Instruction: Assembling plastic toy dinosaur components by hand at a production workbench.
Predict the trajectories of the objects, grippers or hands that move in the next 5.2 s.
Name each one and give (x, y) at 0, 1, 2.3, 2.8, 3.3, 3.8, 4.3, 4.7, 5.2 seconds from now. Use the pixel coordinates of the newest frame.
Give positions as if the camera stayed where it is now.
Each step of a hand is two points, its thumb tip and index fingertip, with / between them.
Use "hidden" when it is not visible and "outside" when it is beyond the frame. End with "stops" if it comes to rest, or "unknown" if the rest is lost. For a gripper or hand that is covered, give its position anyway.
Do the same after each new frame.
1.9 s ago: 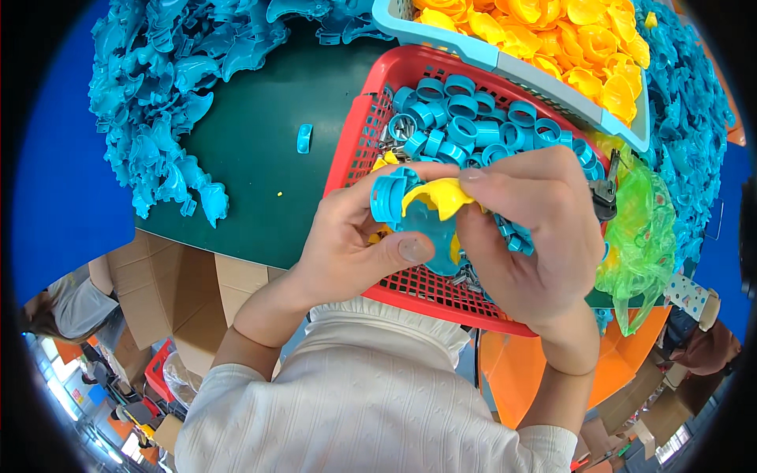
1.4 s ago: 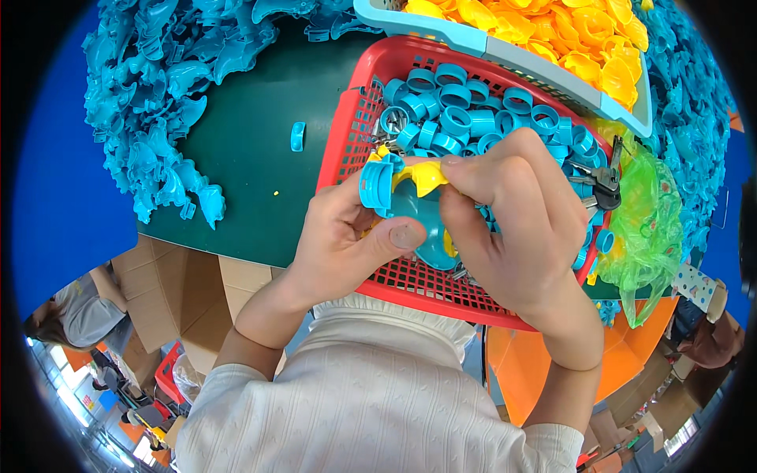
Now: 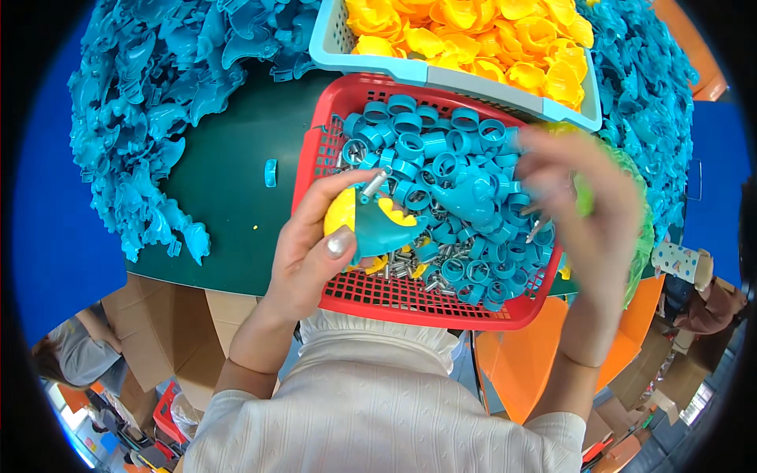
blue dinosaur half shell with yellow spikes and pin: (378, 231) (367, 235) (407, 278) (381, 253) (380, 202) (398, 230) (404, 235) (393, 212) (394, 237)
yellow belly piece: (341, 213) (327, 214) (378, 278) (344, 240) (380, 235) (394, 259) (399, 260) (369, 246) (363, 261)
blue dinosaur half shell: hidden (500, 167) (419, 212) (429, 200) (426, 215) (435, 220) (437, 235) (410, 239) (397, 272)
left hand: (357, 234)/(376, 177) (336, 221)/(377, 176) (390, 310)/(421, 254) (367, 268)/(381, 200) (410, 273)/(381, 164) (415, 298)/(399, 186) (417, 296)/(403, 196) (432, 292)/(397, 177) (425, 304)/(397, 203)
right hand: (551, 172)/(543, 144) (541, 183)/(530, 110) (434, 237)/(416, 184) (464, 229)/(436, 160) (425, 255)/(440, 150) (437, 272)/(434, 160) (433, 279)/(428, 166) (399, 282)/(430, 164) (415, 271)/(426, 221)

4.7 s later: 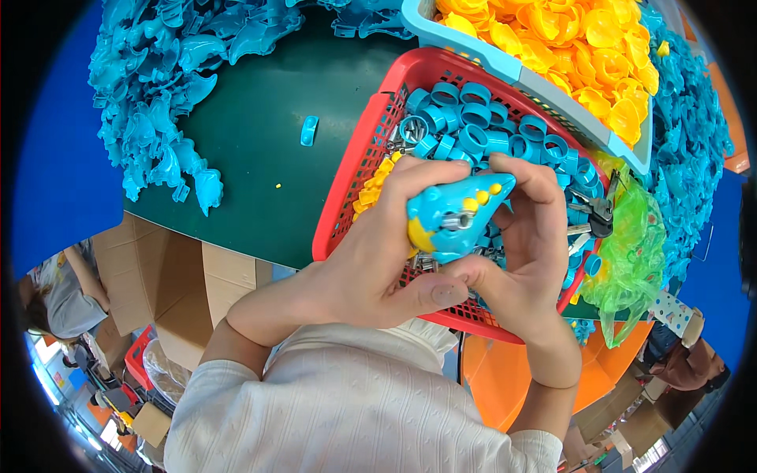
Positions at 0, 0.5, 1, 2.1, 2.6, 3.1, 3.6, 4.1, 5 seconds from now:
blue dinosaur half shell with yellow spikes and pin: (452, 203) (448, 230) (463, 227) (432, 228) (436, 241) (430, 227) (432, 237) (421, 184) (413, 246)
yellow belly piece: (418, 234) (409, 249) hidden hidden hidden hidden hidden (430, 223) (433, 217)
blue dinosaur half shell: (464, 236) (444, 268) (463, 256) (432, 259) (439, 265) (433, 252) (436, 263) (462, 233) (468, 242)
left hand: (471, 295)/(466, 168) (461, 306)/(464, 196) (460, 281)/(479, 190) (439, 306)/(457, 191) (446, 297)/(463, 216) (452, 281)/(467, 183) (440, 305)/(459, 201) (436, 226)/(421, 131) (463, 295)/(437, 161)
right hand: (441, 279)/(499, 163) (459, 270)/(486, 222) (466, 269)/(486, 213) (470, 277)/(493, 217) (486, 274)/(492, 229) (478, 255)/(497, 205) (476, 270)/(496, 225) (465, 260)/(482, 192) (474, 276)/(474, 193)

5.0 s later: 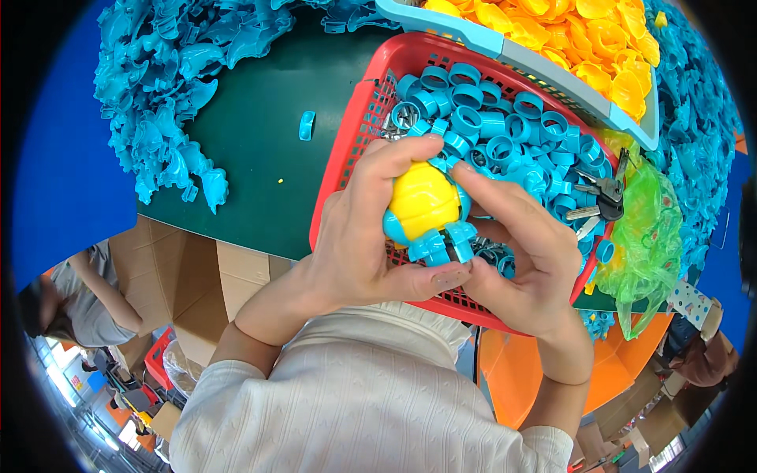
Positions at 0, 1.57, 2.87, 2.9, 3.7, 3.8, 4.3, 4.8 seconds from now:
blue dinosaur half shell with yellow spikes and pin: (405, 231) (410, 239) (440, 227) (438, 233) (463, 222) (432, 199) (425, 191) (418, 187)
yellow belly piece: (423, 200) (430, 209) (449, 198) (445, 203) (438, 207) (407, 179) (401, 170) (390, 162)
blue dinosaur half shell: (461, 225) (473, 221) (450, 163) (448, 166) (472, 182) (452, 153) (447, 147) (433, 136)
left hand: (459, 281)/(424, 143) (454, 287)/(433, 138) (451, 276)/(434, 124) (448, 273)/(432, 126) (448, 266)/(444, 154) (439, 250)/(412, 135) (423, 233)/(411, 138) (402, 216)/(397, 128)
right hand: (472, 260)/(463, 173) (483, 254)/(475, 175) (462, 246)/(495, 152) (462, 250)/(492, 157) (474, 243)/(498, 158) (498, 226)/(522, 153) (479, 247)/(476, 230) (476, 245)/(468, 221)

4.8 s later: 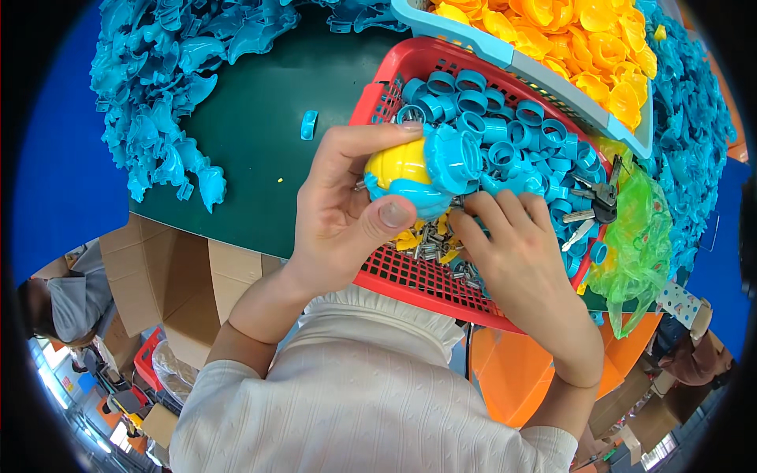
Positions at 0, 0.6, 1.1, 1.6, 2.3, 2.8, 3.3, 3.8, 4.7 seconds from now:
blue dinosaur half shell with yellow spikes and pin: (426, 189) (448, 214) (459, 221) (456, 225) (456, 231) (696, 321) hidden hidden hidden
yellow belly piece: (399, 164) (430, 200) (438, 204) (439, 209) (452, 217) (694, 337) hidden hidden hidden
blue dinosaur half shell: (442, 140) (466, 177) (477, 179) (479, 185) (463, 184) (701, 311) hidden hidden hidden
blue plastic ring: hidden hidden (525, 201) (505, 210) (507, 217) hidden hidden hidden hidden
blue dinosaur half shell: hidden hidden hidden hidden hidden hidden hidden (229, 160) (455, 186)
left hand: (411, 218)/(405, 130) (450, 259)/(442, 171) (448, 267)/(445, 179) (452, 265)/(456, 186) (454, 257)/(435, 142) (407, 226)/(397, 144) (200, 192)/(182, 165) (231, 157)/(217, 148) (463, 236)/(459, 131)
right hand: (474, 247)/(467, 223) (465, 251)/(464, 238) (513, 229)/(537, 197) (491, 245)/(521, 188) (471, 261)/(510, 166) (687, 341)/(694, 320) (667, 338)/(672, 335) (480, 223)/(470, 211) (519, 210)/(543, 188)

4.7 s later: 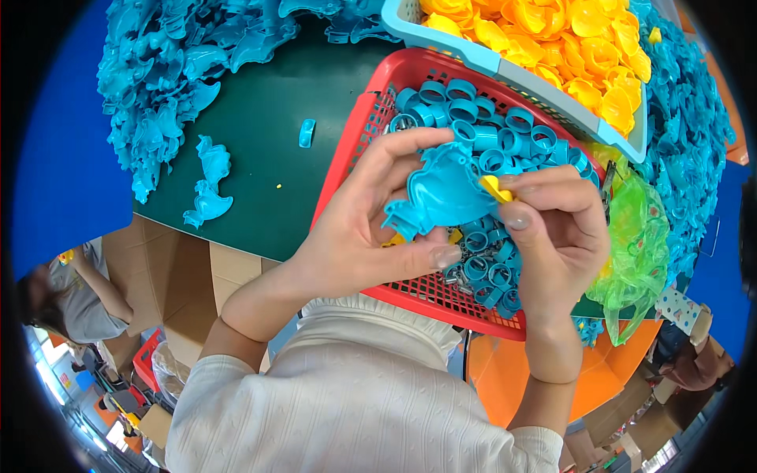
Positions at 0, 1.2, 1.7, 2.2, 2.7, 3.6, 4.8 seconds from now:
blue dinosaur half shell: (444, 193) (420, 213) (381, 166) (419, 215) (411, 215) (368, 204) (392, 174)
small yellow spike strip: (496, 189) (454, 192) (429, 175) (454, 227) (449, 232) (426, 210) (435, 191)
metal pin: hidden hidden hidden (499, 209) (483, 199) (439, 218) (454, 154)
left hand: (451, 240)/(448, 139) (448, 309)/(440, 135) (421, 207)/(388, 114) (443, 263)/(434, 170) (437, 272)/(432, 175) (414, 213)/(410, 181) (424, 222)/(411, 128)
right hand: (505, 215)/(528, 194) (463, 218)/(469, 196) (460, 246)/(458, 228) (506, 226)/(522, 202) (489, 215)/(497, 189) (442, 229)/(452, 220) (464, 208)/(458, 191)

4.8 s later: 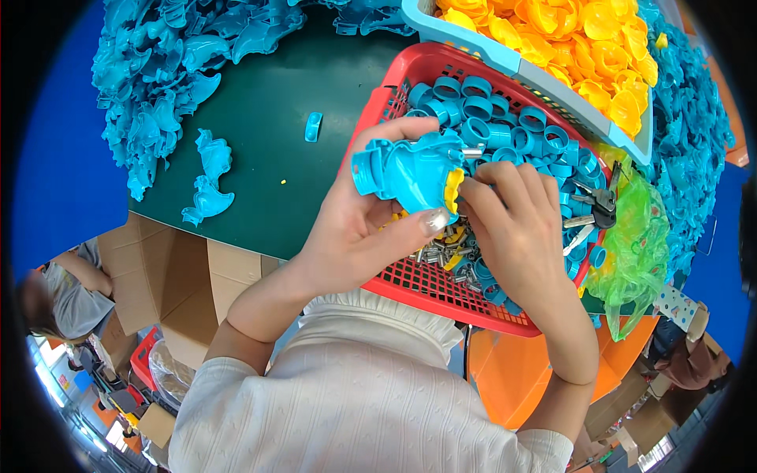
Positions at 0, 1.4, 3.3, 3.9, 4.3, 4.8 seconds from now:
blue dinosaur half shell: (408, 171) (392, 151) (445, 217) (434, 220) stops
small yellow spike strip: (453, 189) (439, 165) (481, 236) (471, 250) (471, 242) (466, 253)
metal pin: (472, 153) (453, 123) hidden hidden hidden hidden
yellow belly piece: hidden hidden (512, 183) (452, 200) (456, 184) (456, 191)
left hand: (442, 221)/(427, 124) (379, 162)/(396, 106) (454, 260)/(459, 176) (443, 246)/(444, 172) (442, 248)/(445, 173) (445, 240)/(446, 169)
right hand: (475, 205)/(470, 189) (453, 223)/(440, 206) (520, 185)/(514, 167) (485, 199)/(480, 178) (491, 194)/(492, 180) (487, 199)/(498, 187)

